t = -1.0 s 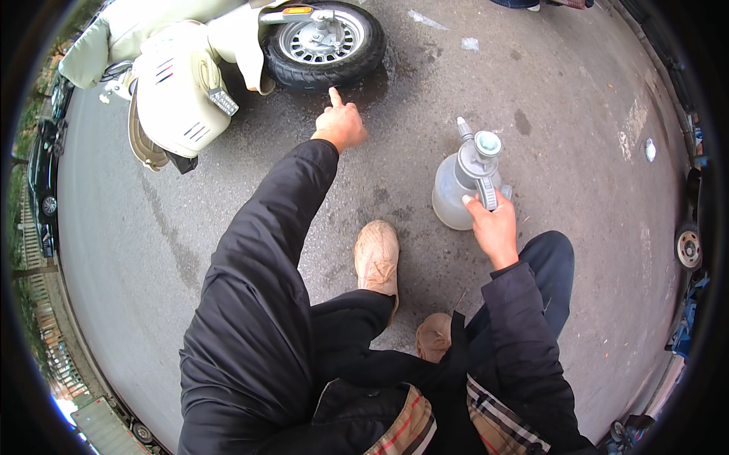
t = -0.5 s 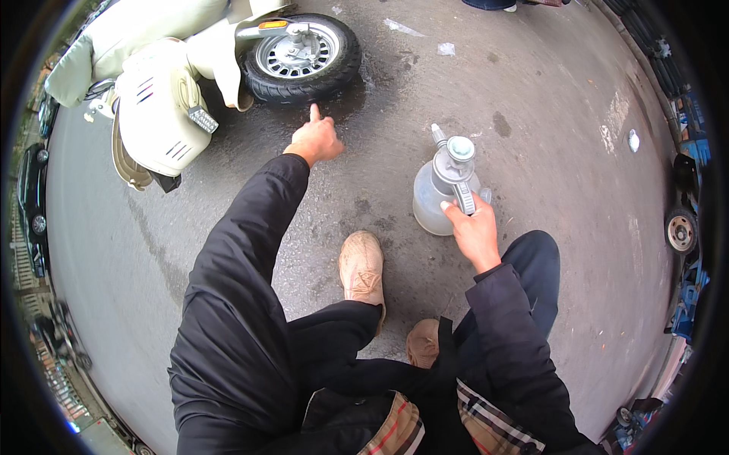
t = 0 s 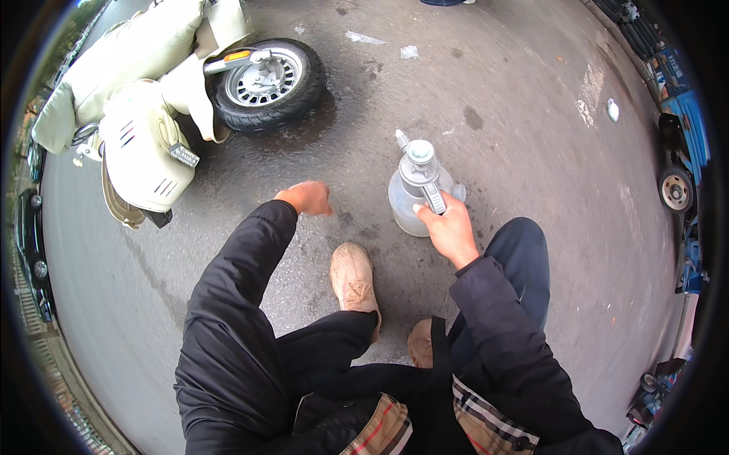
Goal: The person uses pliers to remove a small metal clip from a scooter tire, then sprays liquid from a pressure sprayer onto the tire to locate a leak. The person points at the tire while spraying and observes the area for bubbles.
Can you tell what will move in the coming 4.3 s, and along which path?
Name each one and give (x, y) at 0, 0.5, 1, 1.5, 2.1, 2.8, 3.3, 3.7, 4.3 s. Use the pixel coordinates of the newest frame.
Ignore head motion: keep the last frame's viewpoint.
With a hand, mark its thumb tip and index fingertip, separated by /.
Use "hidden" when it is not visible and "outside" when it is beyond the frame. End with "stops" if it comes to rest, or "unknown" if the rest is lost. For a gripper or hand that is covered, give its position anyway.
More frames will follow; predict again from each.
translucent gray pressure sprayer: (419, 190) (418, 190) (420, 190) (421, 191) (409, 198) (371, 225) (411, 191) (419, 187) (419, 187)
left hand: (330, 214)/(321, 203) (315, 161)/(309, 147) (300, 158)/(293, 140) (319, 194)/(314, 186) (322, 216)/(316, 205) (319, 226)/(314, 214) (322, 223)/(315, 211) (320, 197)/(318, 187) (322, 177)/(318, 161)
right hand: (419, 207)/(422, 202) (420, 208)/(421, 201) (422, 208)/(423, 201) (421, 207)/(426, 210) (418, 199)/(420, 219) (396, 221)/(397, 240) (427, 194)/(430, 204) (423, 201)/(430, 207) (424, 203)/(430, 208)

